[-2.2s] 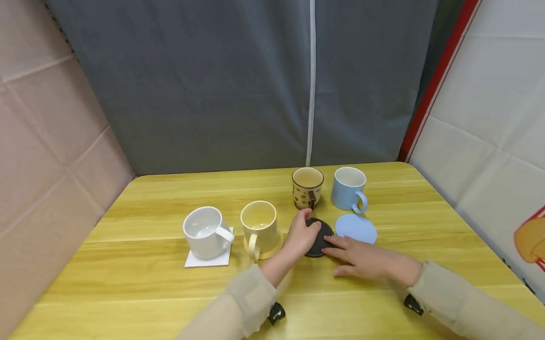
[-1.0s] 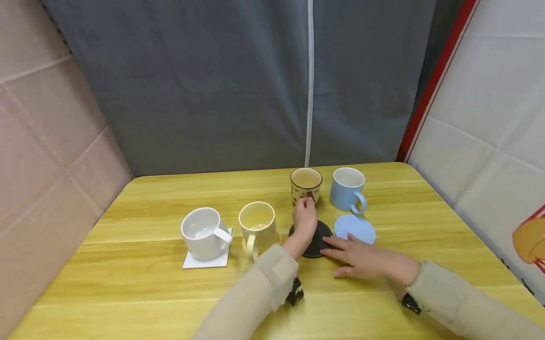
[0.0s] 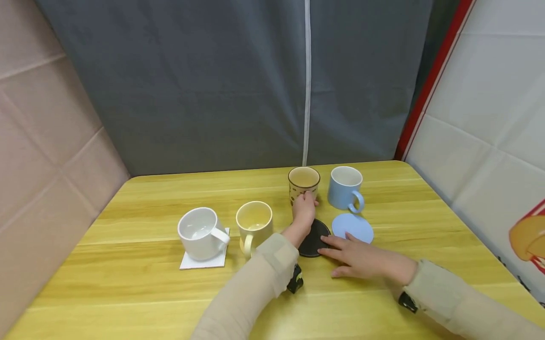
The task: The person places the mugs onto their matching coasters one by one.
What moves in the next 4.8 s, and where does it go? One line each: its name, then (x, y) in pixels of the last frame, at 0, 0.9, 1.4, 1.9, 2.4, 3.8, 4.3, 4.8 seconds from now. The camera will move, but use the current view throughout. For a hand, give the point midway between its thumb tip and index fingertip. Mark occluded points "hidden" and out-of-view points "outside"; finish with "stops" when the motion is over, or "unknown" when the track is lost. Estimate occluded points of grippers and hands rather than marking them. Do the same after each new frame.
beige patterned mug with brown handle: (303, 186) (302, 188) (304, 192) (308, 198) (310, 203) (312, 211) stops
left hand: (313, 197) (307, 200) (307, 206) (310, 214) (310, 219) (311, 226) stops

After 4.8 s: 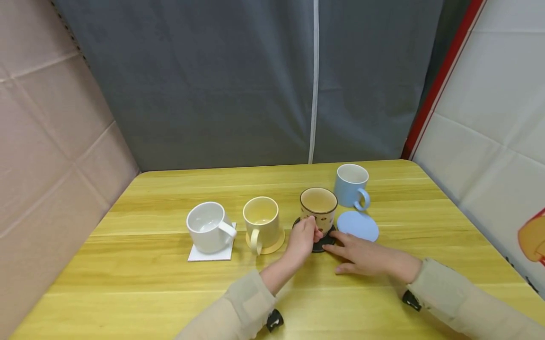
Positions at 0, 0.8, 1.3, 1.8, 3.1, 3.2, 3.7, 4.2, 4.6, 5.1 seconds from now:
left hand: (317, 226) (318, 230) (317, 231) (318, 231) (307, 226) (307, 227) (341, 254) (369, 259) (369, 258) (372, 263)
right hand: (329, 261) (330, 261) (332, 264) (332, 265) (352, 249) (355, 248) (370, 229) (379, 211) (376, 192) (364, 192)

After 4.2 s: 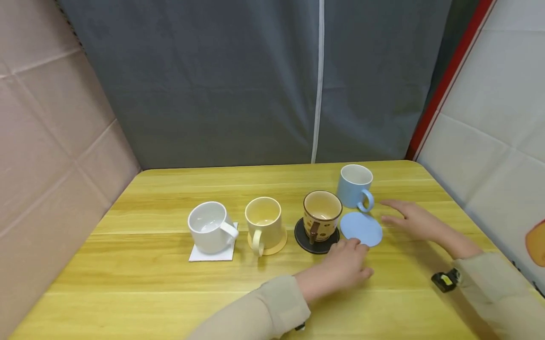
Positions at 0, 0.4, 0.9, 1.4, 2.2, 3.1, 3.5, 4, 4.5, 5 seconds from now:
light blue mug: (354, 186) (354, 186) (354, 186) (354, 187) (355, 187) (355, 188) (356, 188) (356, 189) (357, 193) (359, 197)
right hand: (383, 212) (380, 194) (368, 193) (364, 196) (366, 197) (369, 197) (372, 198) (373, 200) (376, 204) (381, 208)

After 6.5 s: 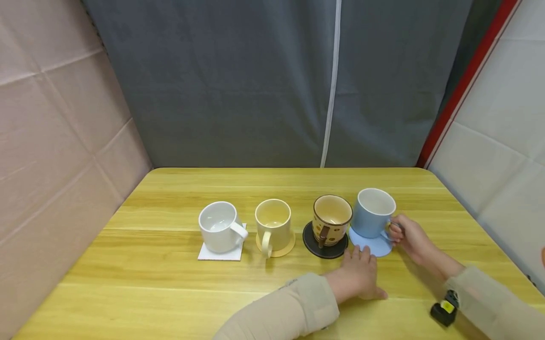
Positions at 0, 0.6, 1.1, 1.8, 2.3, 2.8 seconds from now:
light blue mug: (373, 213) (375, 218) (377, 221) stops
right hand: (399, 227) (404, 232) (407, 235) stops

